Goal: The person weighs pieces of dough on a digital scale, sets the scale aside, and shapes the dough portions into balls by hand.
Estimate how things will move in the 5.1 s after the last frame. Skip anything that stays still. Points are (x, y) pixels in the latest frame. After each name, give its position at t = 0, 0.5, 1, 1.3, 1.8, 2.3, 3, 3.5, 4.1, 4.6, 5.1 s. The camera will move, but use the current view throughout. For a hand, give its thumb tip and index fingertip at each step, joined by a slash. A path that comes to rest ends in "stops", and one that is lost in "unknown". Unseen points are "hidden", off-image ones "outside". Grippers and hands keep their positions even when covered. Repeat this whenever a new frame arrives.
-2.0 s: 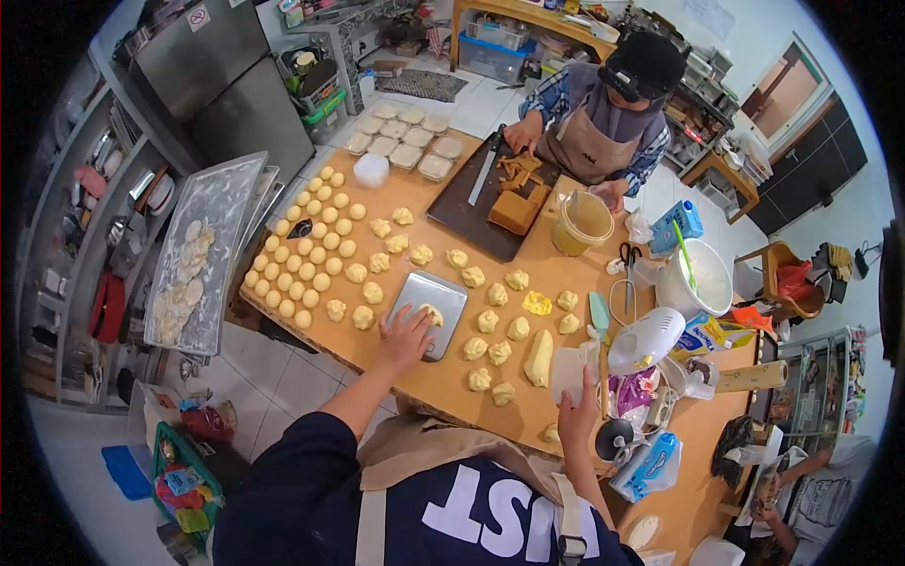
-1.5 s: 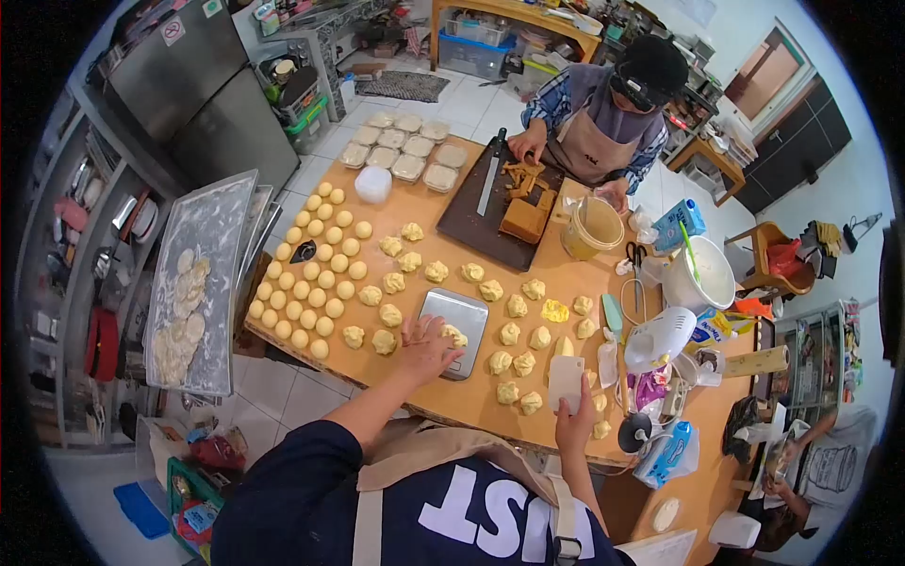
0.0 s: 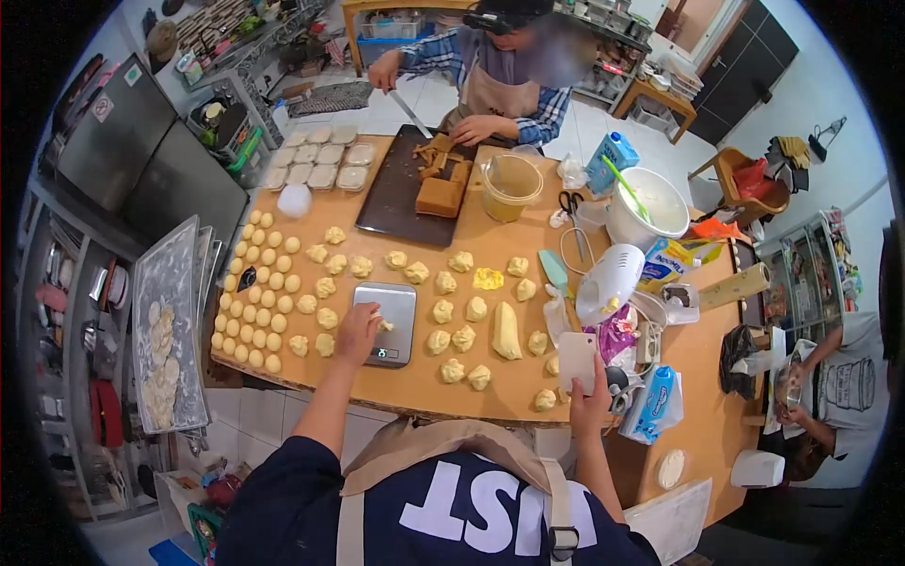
white plastic dough scraper: (577, 362) (586, 353) (561, 365) (535, 360) (552, 365) (580, 364) (545, 359) (504, 342) (577, 347) (534, 362) (508, 366)
small yellow dough piece: (382, 323) (375, 315) (377, 321) (377, 321) (380, 323) (388, 313) (517, 388) stops
small yellow dough piece: hidden hidden hidden hidden hidden hidden hidden hidden (463, 326) (386, 314) (383, 312)
left hand: (380, 318)/(377, 306) (377, 309)/(374, 305) (328, 300)/(317, 283) (312, 296)/(304, 282) (386, 331)/(380, 313) (395, 324)/(389, 305) (518, 393)/(513, 357) (529, 391)/(508, 358) (461, 334)/(453, 319) (386, 327)/(386, 315) (349, 311)/(345, 290)
right hand: (580, 382)/(598, 353) (589, 374)/(606, 343) (567, 384)/(583, 356) (543, 379)/(556, 352) (559, 383)/(572, 359) (585, 382)/(597, 361) (557, 367)/(556, 347) (516, 358)/(502, 325) (580, 363)/(600, 332) (534, 379)/(557, 346) (507, 384)/(530, 353)

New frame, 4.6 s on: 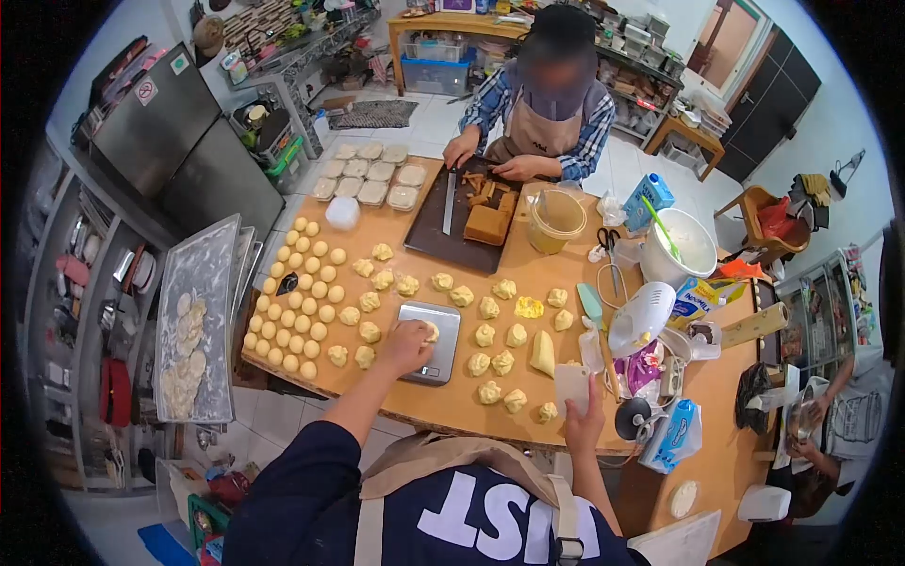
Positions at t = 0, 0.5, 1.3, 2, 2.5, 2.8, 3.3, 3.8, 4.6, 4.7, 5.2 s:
white plastic dough scraper: (571, 388) (547, 390) (512, 382) (551, 380) (539, 362) (543, 365) (559, 371) (581, 381) (592, 386) stops
left hand: (430, 346)/(430, 334) (397, 327)/(394, 306) (410, 347)/(404, 328) (419, 346)/(414, 327) (516, 411)/(521, 384) (542, 404)/(537, 374) (518, 365)/(514, 358) (444, 353)/(429, 335) (437, 335)/(427, 313) (427, 334)/(417, 313) (423, 331)/(419, 321)
right hand: (570, 404)/(594, 374) (544, 407)/(569, 379) (517, 401)/(533, 367) (561, 400)/(567, 366) (551, 383)/(546, 350) (552, 382)/(551, 351) (565, 388)/(575, 349) (585, 396)/(599, 361) (598, 402)/(609, 367) stops

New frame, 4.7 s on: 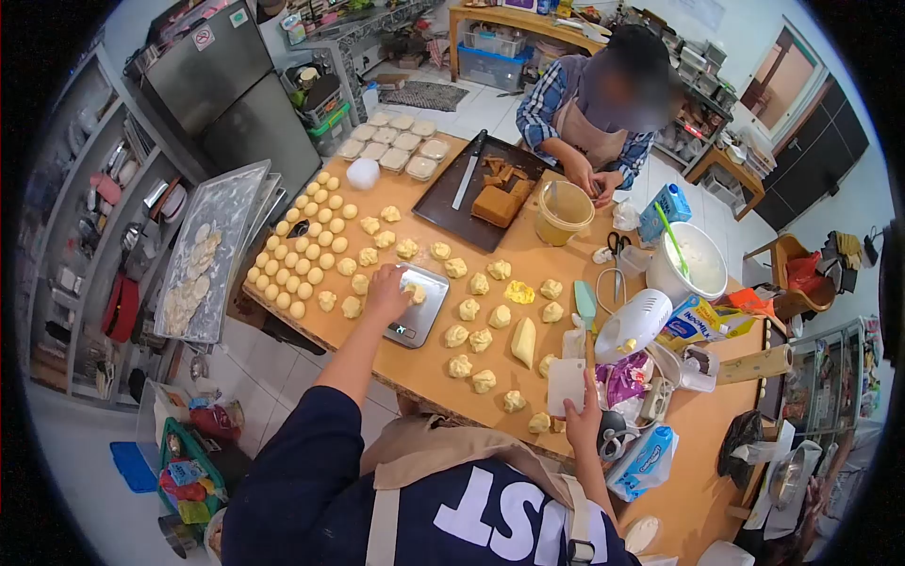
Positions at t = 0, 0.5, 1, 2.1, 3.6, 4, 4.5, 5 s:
white plastic dough scraper: (566, 385) (568, 388) (564, 381) (566, 389) (546, 375) (551, 377) (560, 374) (523, 342)
small yellow dough piece: (413, 293) (412, 295) (409, 292) (411, 288) (311, 326) (319, 327) (326, 324) (332, 321)
left hand: (411, 294)/(405, 272) (408, 291)/(406, 280) (379, 264)/(372, 249) (414, 285)/(410, 277) (322, 324)/(317, 320) (328, 323)/(321, 321) (334, 312)/(317, 303) (520, 396)/(527, 368)
right hand: (567, 403)/(587, 370) (568, 406)/(588, 373) (565, 399)/(584, 364) (567, 407)/(586, 375) (549, 395)/(564, 358) (556, 395)/(568, 359) (565, 391)/(581, 359) (535, 357)/(529, 326)

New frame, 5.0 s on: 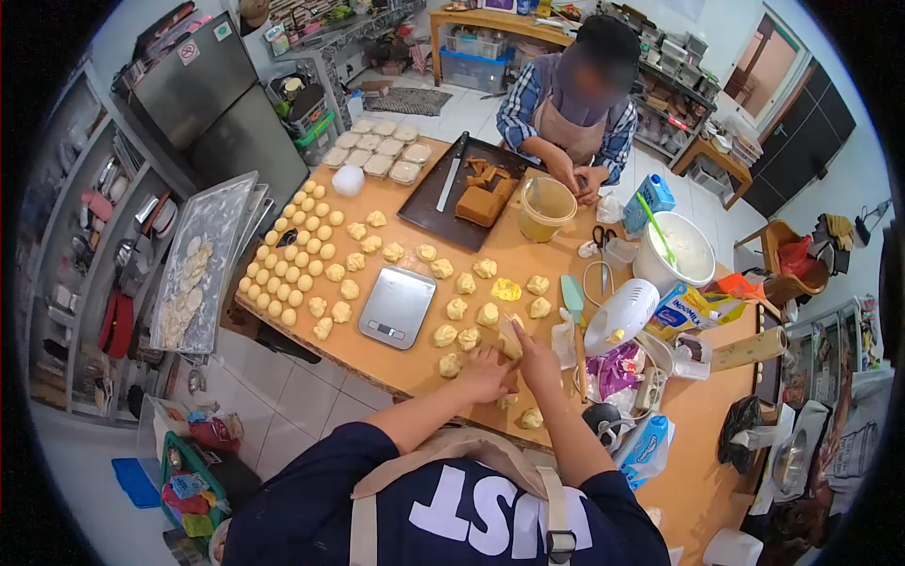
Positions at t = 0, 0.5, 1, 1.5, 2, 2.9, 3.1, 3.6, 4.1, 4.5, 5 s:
white plastic dough scraper: (511, 338) (514, 356) (540, 347) (512, 357) (490, 353) (481, 349) (486, 351) (484, 358) (456, 344) (388, 299) (389, 297)
small yellow dough piece: hidden hidden (423, 291) (396, 295) (392, 293) (393, 295) (402, 300) (397, 297) (397, 297) (393, 295) (388, 294)
left hand: (511, 392)/(516, 363) (501, 375)/(507, 364) (423, 296)/(418, 282) (397, 296)/(393, 286) (364, 277)/(358, 271) (394, 315)/(391, 287) (407, 314)/(405, 291) (375, 297)/(377, 281) (371, 302)/(371, 292) (390, 307)/(389, 300) (385, 305)/(384, 303)
right hand: (523, 353)/(516, 322) (521, 377)/(525, 340) (536, 367)/(559, 335) (507, 376)/(533, 348) (482, 371)/(514, 345) (474, 369)/(503, 341) (478, 371)/(508, 344) (477, 377)/(506, 352) (454, 363)/(476, 336) (397, 322)/(402, 288) (398, 323)/(395, 290)

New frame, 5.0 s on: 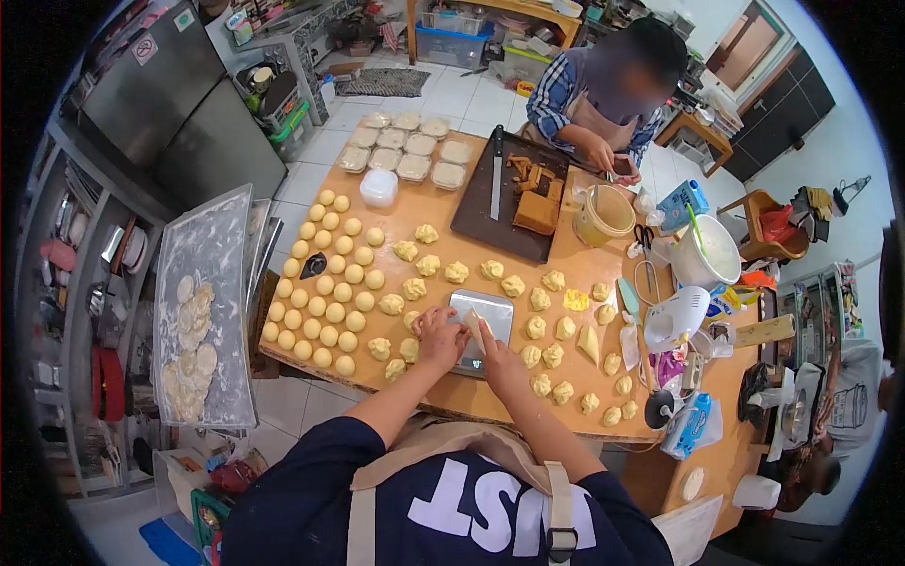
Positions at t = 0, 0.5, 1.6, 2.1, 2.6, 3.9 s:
white plastic dough scraper: (475, 330) (587, 360) (655, 382) (645, 369) (638, 372) (550, 356)
left hand: (466, 336)/(464, 334) (441, 338)/(434, 333) (600, 384)/(590, 345) (514, 346)/(501, 319) (493, 343)/(483, 342) (495, 368)/(490, 361)
right hand: (490, 356)/(484, 322) (582, 377)/(607, 353) (655, 399)/(673, 377) (647, 386)/(660, 361) (641, 389)/(653, 363) (563, 374)/(563, 346)

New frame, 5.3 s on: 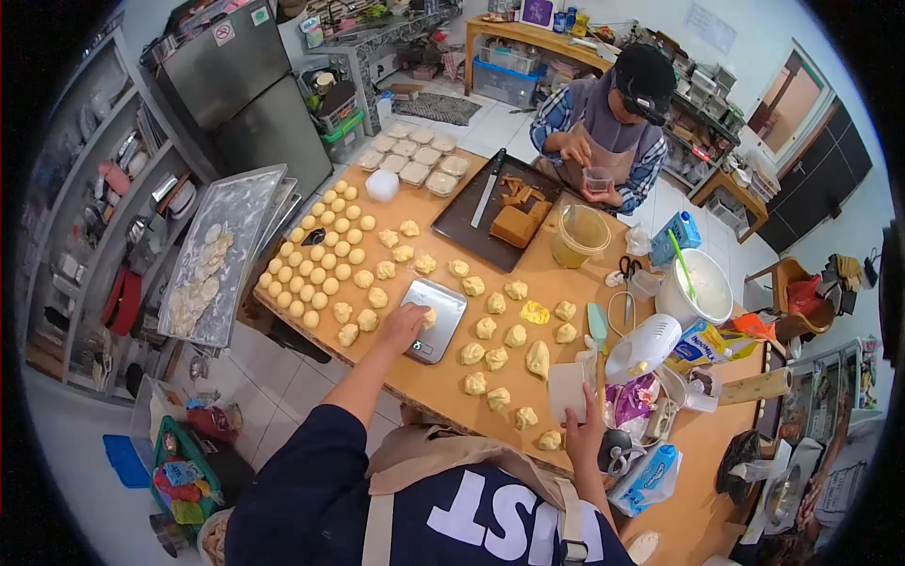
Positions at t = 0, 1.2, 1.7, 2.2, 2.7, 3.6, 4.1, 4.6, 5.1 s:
white plastic dough scraper: (567, 391) (567, 394) (552, 384) (532, 387) (522, 409) (560, 390) (555, 351) (550, 339) (594, 367)
small yellow dough piece: (427, 318) (424, 306) (406, 292) (374, 219) (391, 208) (396, 216) stops
left hand: (423, 320)/(427, 311) (422, 305)/(424, 292) (405, 294)/(408, 279) (378, 216)/(378, 212) (397, 202)/(395, 205) (426, 288)/(423, 252) (518, 371)/(540, 340) (532, 354)/(534, 353) (479, 323)/(484, 304)
right hand: (570, 413)/(585, 386) (568, 414)/(585, 388) (553, 403)/(569, 378) (532, 408)/(552, 384) (513, 430)/(540, 413) (557, 405)/(580, 388) (553, 364)/(579, 341) (534, 367)/(565, 335) (582, 386)/(618, 365)

